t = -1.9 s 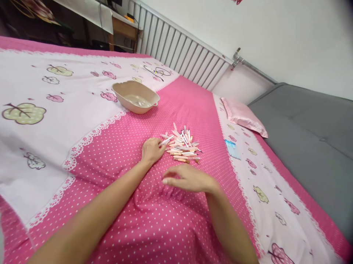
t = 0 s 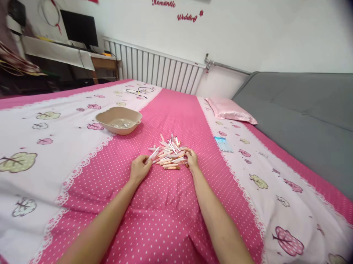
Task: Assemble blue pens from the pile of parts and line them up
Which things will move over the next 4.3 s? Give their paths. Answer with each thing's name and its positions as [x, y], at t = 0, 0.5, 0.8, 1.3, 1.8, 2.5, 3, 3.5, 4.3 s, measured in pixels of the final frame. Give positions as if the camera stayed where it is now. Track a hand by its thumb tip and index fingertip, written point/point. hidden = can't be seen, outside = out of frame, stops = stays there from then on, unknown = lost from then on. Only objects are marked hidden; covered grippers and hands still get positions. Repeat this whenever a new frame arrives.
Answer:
thin white pen refill: hidden hidden hidden hidden hidden hidden [187, 154] [185, 150] [181, 146]
left hand: [151, 160]/[150, 162] [150, 160]/[149, 163] [150, 160]/[149, 163] [150, 159]/[149, 162] [159, 159]/[160, 160] stops
right hand: [186, 151]/[184, 149] [185, 149]/[185, 148] [185, 150]/[184, 148] [186, 153]/[185, 149] [188, 141]/[187, 138] [190, 147]/[188, 143] [188, 156]/[189, 155] [187, 152]/[187, 155] [185, 148]/[186, 149]

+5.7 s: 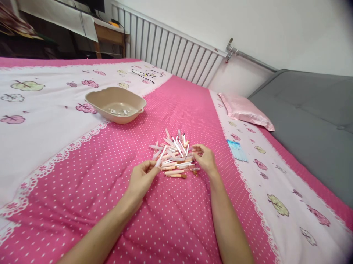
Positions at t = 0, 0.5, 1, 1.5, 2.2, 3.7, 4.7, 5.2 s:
translucent pink pen barrel: [158, 163] [158, 163] [158, 163] [158, 163] [159, 165] [160, 164] [167, 172] [167, 171]
white pen refill with dark tip: [164, 150] [164, 150] [163, 151] [163, 151] [164, 152] [166, 151] [175, 161] [175, 161]
peach pen barrel with brown end: hidden hidden hidden hidden hidden [193, 163] [188, 150] [186, 148]
left hand: [161, 168]/[163, 168] [162, 167]/[163, 167] [162, 168]/[163, 168] [161, 168]/[163, 168] [167, 170]/[163, 167] [167, 169]/[163, 167] [169, 176]/[171, 172] [168, 177]/[171, 172]
right hand: [194, 153]/[192, 148] [195, 155]/[192, 151] [194, 159]/[189, 155] [189, 156]/[189, 154] [190, 154]/[190, 152] [191, 165]/[194, 164] [192, 144]/[189, 147] [189, 147]/[185, 143]

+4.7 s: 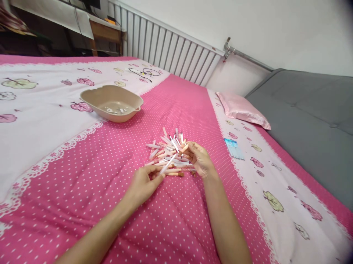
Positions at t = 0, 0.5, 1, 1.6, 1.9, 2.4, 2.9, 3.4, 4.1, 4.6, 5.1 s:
translucent pink pen barrel: [163, 170] [163, 170] [163, 170] [166, 173] [166, 175] [167, 171] [167, 171] [167, 171] [166, 174] [169, 176] [166, 175]
white pen refill with dark tip: [172, 159] [172, 159] [172, 159] [176, 164] [176, 167] hidden hidden hidden hidden hidden hidden
peach pen barrel with brown end: [185, 148] [183, 146] [182, 152] [188, 157] [186, 159] [178, 157] [176, 157] [176, 158] [173, 154] [173, 156] [172, 158]
left hand: [166, 175]/[168, 171] [165, 175]/[168, 171] [165, 175]/[167, 171] [165, 178]/[167, 179] [166, 180]/[167, 182] [168, 176]/[172, 177] [170, 174]/[177, 175] [170, 175]/[177, 178] [170, 173]/[174, 181] [175, 178]/[172, 184] [177, 182]/[169, 179]
right hand: [188, 143]/[186, 145] [186, 146]/[182, 142] [181, 156]/[182, 153] [183, 161]/[183, 158] [182, 166]/[181, 160] [177, 163]/[174, 154] [174, 162]/[172, 153] [172, 163]/[170, 155] [171, 165]/[164, 152] [170, 168]/[165, 156] [168, 172]/[163, 160]

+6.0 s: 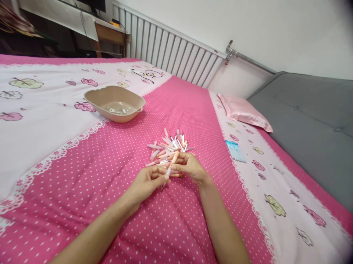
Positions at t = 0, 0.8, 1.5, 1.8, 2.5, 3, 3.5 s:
left hand: [173, 176]/[170, 178] [172, 172]/[174, 178] [172, 172]/[169, 171] [169, 171]/[177, 178] [172, 171]/[172, 174] [175, 175]/[172, 182] [174, 175]/[175, 183]

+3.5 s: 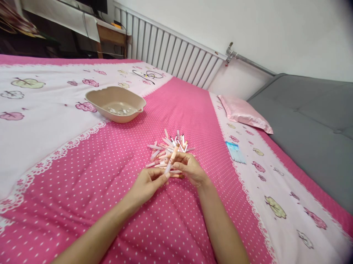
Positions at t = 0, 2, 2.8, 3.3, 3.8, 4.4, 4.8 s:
translucent pink pen barrel: [168, 169] [163, 169] [160, 165] [160, 168] [165, 171] stops
white pen refill with dark tip: hidden [170, 156] [166, 152] [167, 153] [175, 159] [200, 149] [193, 149]
peach pen barrel with brown end: [174, 155] hidden hidden [199, 154] stops
left hand: [174, 175]/[175, 184] [170, 173]/[166, 178] [168, 170]/[164, 172] [168, 173]/[166, 172] [167, 178]/[168, 179] [166, 177]/[164, 180] [164, 177]/[163, 171]

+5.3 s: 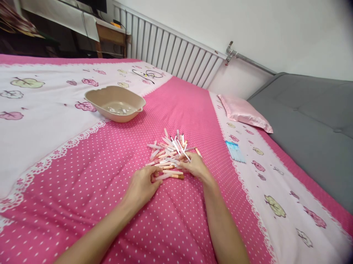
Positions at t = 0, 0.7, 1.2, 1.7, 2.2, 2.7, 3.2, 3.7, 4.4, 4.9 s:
translucent pink pen barrel: [163, 177] [165, 174] [166, 172] [168, 170] [165, 180] stops
white pen refill with dark tip: [185, 154] [180, 161] [191, 150] [189, 149] [184, 149] [177, 154] [177, 152] [176, 160] [192, 148] [193, 149]
left hand: [161, 178]/[161, 175] [166, 175]/[168, 171] [166, 174]/[167, 172] [165, 174]/[165, 170] [158, 171]/[158, 169] [157, 174]/[158, 173] [160, 175]/[160, 171] [161, 169]/[162, 159] [162, 171]/[164, 168] [164, 172]/[168, 167]
right hand: [176, 163]/[178, 161] [172, 170]/[171, 172] [190, 145]/[186, 148] [189, 144]/[184, 143] [183, 150]/[178, 152] [177, 157]/[172, 152] [178, 154]/[175, 154] [170, 164]/[166, 163] [196, 146]/[201, 133] [196, 146]/[203, 133]

